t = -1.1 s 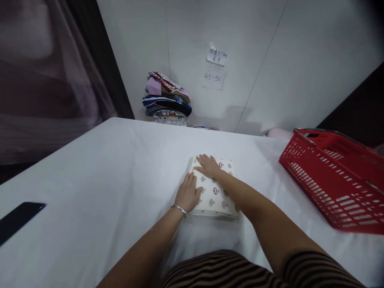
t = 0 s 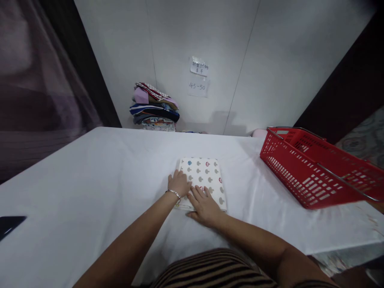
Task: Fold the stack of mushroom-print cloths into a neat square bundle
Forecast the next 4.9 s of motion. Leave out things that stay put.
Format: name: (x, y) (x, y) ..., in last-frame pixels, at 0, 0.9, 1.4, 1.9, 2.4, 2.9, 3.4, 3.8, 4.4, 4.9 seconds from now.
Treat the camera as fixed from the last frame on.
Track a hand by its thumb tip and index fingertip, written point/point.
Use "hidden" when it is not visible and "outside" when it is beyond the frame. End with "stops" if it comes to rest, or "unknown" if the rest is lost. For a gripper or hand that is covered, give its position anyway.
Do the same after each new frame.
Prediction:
folded mushroom-print cloth stack: (200, 182) (200, 182) (199, 181) (201, 183) (205, 185) (208, 184) stops
left hand: (191, 180)/(189, 176) (195, 170)/(190, 162) (182, 170)/(174, 164) (186, 177)/(182, 181) (188, 181)/(189, 185) (193, 188)/(191, 191) (190, 202)/(192, 203) (197, 214)/(199, 217) (199, 216)/(200, 222) (193, 199)/(193, 205)
right hand: (188, 216)/(187, 193) (206, 168)/(209, 159) (219, 181)/(223, 175) (218, 183)/(216, 179) (220, 180)/(220, 179) (224, 176)/(222, 171) (203, 217)/(203, 209) (207, 211)/(204, 211) (203, 223)/(201, 214) (207, 216)/(203, 211)

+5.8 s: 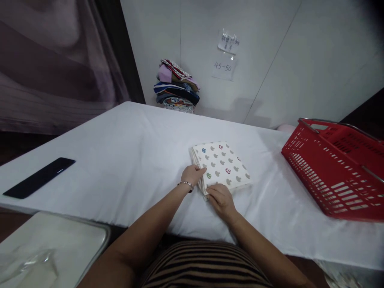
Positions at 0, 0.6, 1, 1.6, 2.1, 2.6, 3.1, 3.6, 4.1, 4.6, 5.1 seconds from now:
folded mushroom-print cloth stack: (219, 166) (220, 166) (220, 166) (218, 164) (219, 165) (219, 165) (216, 166) (207, 158) stops
left hand: (206, 169)/(201, 175) (203, 163)/(200, 168) (198, 160)/(196, 162) (196, 154)/(194, 157) (199, 150)/(195, 142) (200, 154)/(198, 146) (199, 153)/(189, 151) (198, 137)/(189, 131) (189, 152)/(185, 153) (180, 161)/(181, 165) (180, 169)/(180, 166)
right hand: (209, 196)/(205, 191) (208, 196)/(205, 192) (208, 196)/(204, 192) (207, 195)/(202, 190) (207, 196)/(201, 191) (208, 199)/(202, 190) (232, 161)/(238, 155) (222, 159)/(229, 153) (208, 170)/(206, 165) (197, 173)/(195, 170) (187, 165)/(186, 166)

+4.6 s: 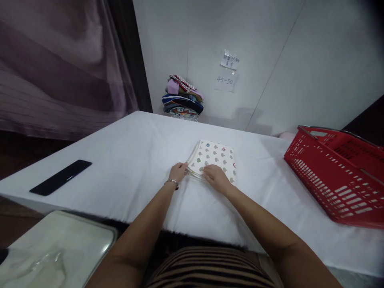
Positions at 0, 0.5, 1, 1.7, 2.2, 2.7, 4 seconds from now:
left hand: (188, 164)/(188, 169) (187, 172)/(187, 169) (193, 169)/(189, 172) (189, 170)/(188, 172) (188, 168)/(188, 173) (189, 167)/(187, 172) (184, 175)/(186, 174)
right hand: (204, 175)/(201, 173) (194, 168)/(193, 169) (195, 167)/(194, 168) (190, 177)/(191, 172) (196, 168)/(195, 168) (193, 172)/(192, 170) (195, 171)/(194, 169)

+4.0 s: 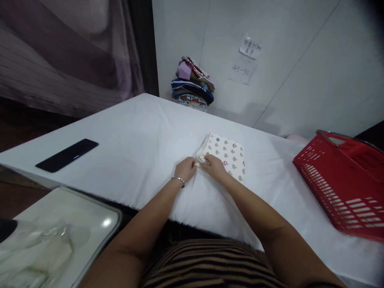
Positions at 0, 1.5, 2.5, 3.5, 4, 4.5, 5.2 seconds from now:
left hand: (193, 166)/(195, 165) (204, 157)/(197, 160) (201, 158)/(199, 160) (204, 155)/(199, 156) (198, 157)/(196, 159) (206, 152)/(201, 150) (203, 151)/(201, 153)
right hand: (204, 164)/(203, 162) (213, 147)/(206, 144) (209, 144)/(204, 145) stops

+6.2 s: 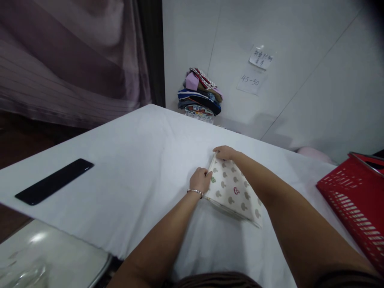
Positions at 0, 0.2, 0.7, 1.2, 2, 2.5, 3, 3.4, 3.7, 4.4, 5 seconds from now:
left hand: (210, 172)/(209, 176) (211, 172)/(209, 176) (210, 171)/(210, 176) (210, 172)/(210, 176) (207, 173)/(208, 177) (205, 181)/(206, 184) (210, 178)/(207, 177) (215, 172)/(208, 171) (211, 172)/(208, 175) (215, 163)/(212, 169) (217, 167)/(212, 173)
right hand: (218, 156)/(213, 152) (218, 156)/(214, 153) (217, 154)/(213, 154) (214, 155)/(214, 150) (209, 166)/(209, 158) (210, 186)/(208, 175) (210, 215)/(207, 195) (263, 213)/(261, 199) (268, 207)/(266, 197) (263, 200)/(261, 193) (261, 186)/(264, 176)

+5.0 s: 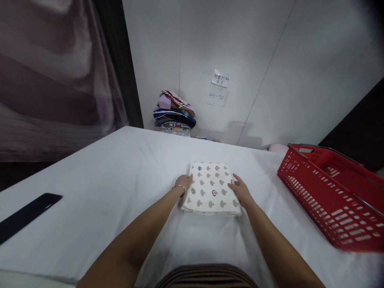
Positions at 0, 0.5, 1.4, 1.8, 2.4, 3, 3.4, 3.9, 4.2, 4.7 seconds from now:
left hand: (192, 175)/(190, 181) (194, 179)/(192, 185) (194, 181)/(192, 186) (195, 181)/(193, 186) (190, 191)/(190, 196) (191, 203)/(191, 207) (198, 192)/(192, 195) (197, 194)/(192, 197) stops
right hand: (228, 184)/(232, 175) (212, 181)/(212, 170) (191, 173)/(190, 167) (207, 195)/(204, 184) (198, 213)/(196, 206) (197, 214)/(193, 211) (196, 217)/(193, 211) (223, 198)/(219, 195) (234, 197)/(233, 191) (234, 198)/(233, 191)

